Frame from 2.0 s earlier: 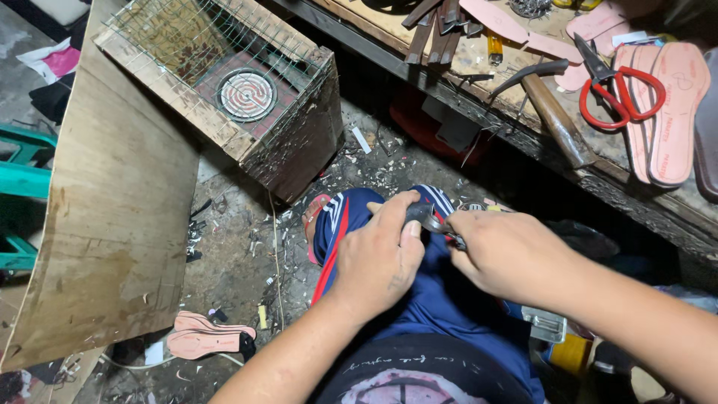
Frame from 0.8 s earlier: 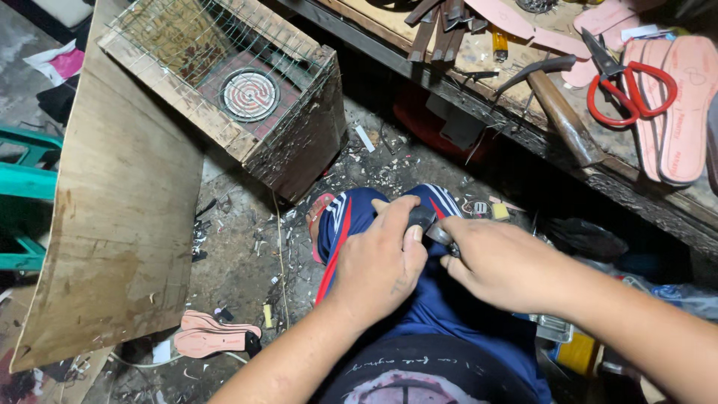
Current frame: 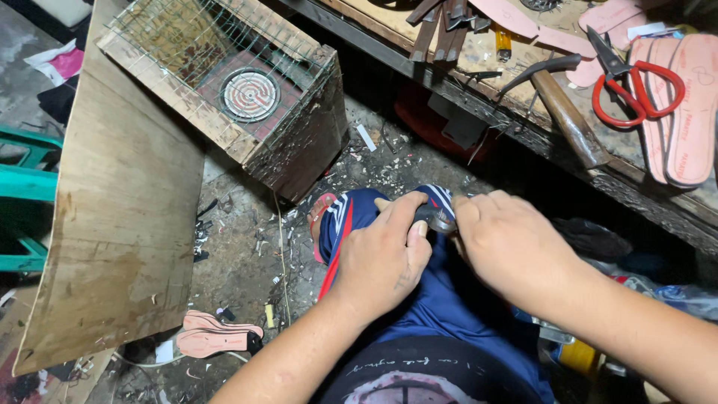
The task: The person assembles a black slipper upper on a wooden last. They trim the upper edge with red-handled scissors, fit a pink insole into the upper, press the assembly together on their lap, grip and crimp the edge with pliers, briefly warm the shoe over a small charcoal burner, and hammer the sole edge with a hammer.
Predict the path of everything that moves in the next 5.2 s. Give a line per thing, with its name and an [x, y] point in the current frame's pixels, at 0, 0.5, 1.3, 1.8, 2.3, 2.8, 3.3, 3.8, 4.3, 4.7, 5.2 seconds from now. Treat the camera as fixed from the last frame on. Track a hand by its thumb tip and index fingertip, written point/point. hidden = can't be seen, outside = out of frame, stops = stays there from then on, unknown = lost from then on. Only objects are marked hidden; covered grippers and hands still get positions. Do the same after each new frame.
black slipper on wooden last: [417, 214] [431, 225] [424, 222] [397, 217] [419, 227] [400, 216] [402, 213] [399, 216] [395, 217] stops
metal pincer pliers: [449, 228] [465, 251] [451, 241] [415, 235] [445, 254] [420, 236] [427, 231] [411, 240] [410, 264] [412, 244] [393, 254]
left hand: [422, 230]/[420, 196] [443, 245]/[443, 211] [428, 239]/[426, 209] [394, 218]/[401, 201] [427, 239]/[426, 212] [398, 225]/[396, 202] [403, 223]/[397, 201] [393, 221]/[400, 204] [385, 233]/[382, 208] [390, 232]/[384, 206] [373, 224]/[376, 207]
right hand: [464, 243]/[465, 212] [503, 276]/[500, 261] [483, 268]/[477, 249] [417, 263]/[424, 241] [469, 288]/[471, 263] [428, 259]/[441, 242] [427, 246]/[443, 229] [420, 276]/[425, 253] [407, 270]/[387, 260] [403, 250]/[410, 235] [385, 282]/[390, 252]

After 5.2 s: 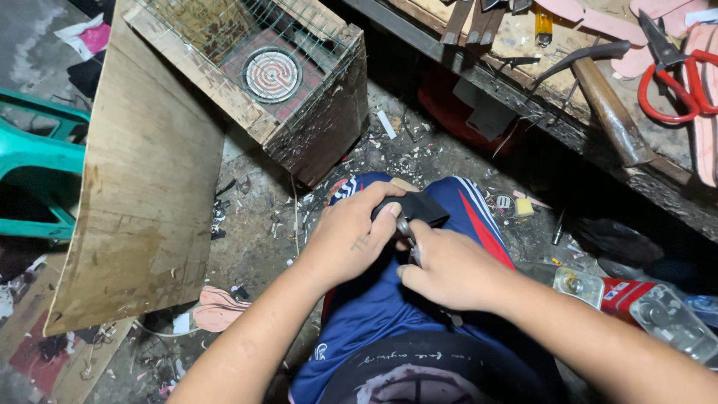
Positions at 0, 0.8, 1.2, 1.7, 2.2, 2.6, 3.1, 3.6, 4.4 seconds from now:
black slipper on wooden last: [412, 208] [411, 209] [408, 211] [405, 213] [395, 213] [396, 216] [398, 215] [396, 212] [385, 215]
metal pincer pliers: [412, 245] [414, 241] [402, 248] [396, 246] [394, 273] [398, 277] [407, 272] [391, 249] [454, 297]
left hand: [394, 212]/[398, 195] [392, 219]/[391, 194] [382, 220]/[388, 200] [380, 223]/[381, 205] [371, 223]/[368, 204] [369, 228]/[367, 208] [372, 230]/[371, 211] [373, 226]/[362, 210] [365, 228]/[347, 207]
right hand: [402, 272]/[409, 242] [403, 247]/[410, 238] [403, 272]/[411, 260] [398, 262]/[408, 248] [381, 273]/[368, 264] [385, 265]/[370, 268] [395, 264]/[377, 267] [381, 260]/[380, 265] [468, 324]/[456, 276]

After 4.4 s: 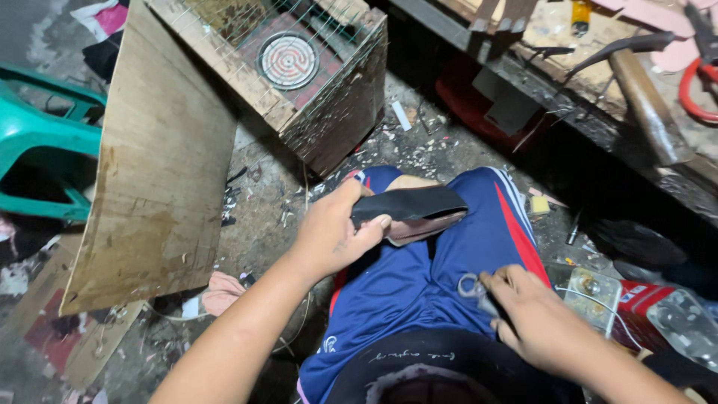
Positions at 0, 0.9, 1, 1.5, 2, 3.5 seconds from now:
black slipper on wooden last: [408, 209] [452, 215] [451, 214] [448, 220] [448, 221] [452, 201]
metal pincer pliers: [482, 296] hidden hidden hidden hidden [530, 284]
wooden-handled hammer: [643, 95] [594, 170] [567, 194] [584, 199] [574, 153] [647, 194]
left hand: [387, 221]/[369, 199] [456, 123]/[488, 156] [454, 122]/[486, 157] [461, 135]/[482, 161] [461, 128]/[485, 160] [466, 183]/[477, 153]
right hand: [488, 323]/[477, 274] [576, 221]/[588, 216] [572, 240]/[563, 243] [528, 230]/[539, 227] [554, 204]/[563, 206] [595, 228]/[589, 214]

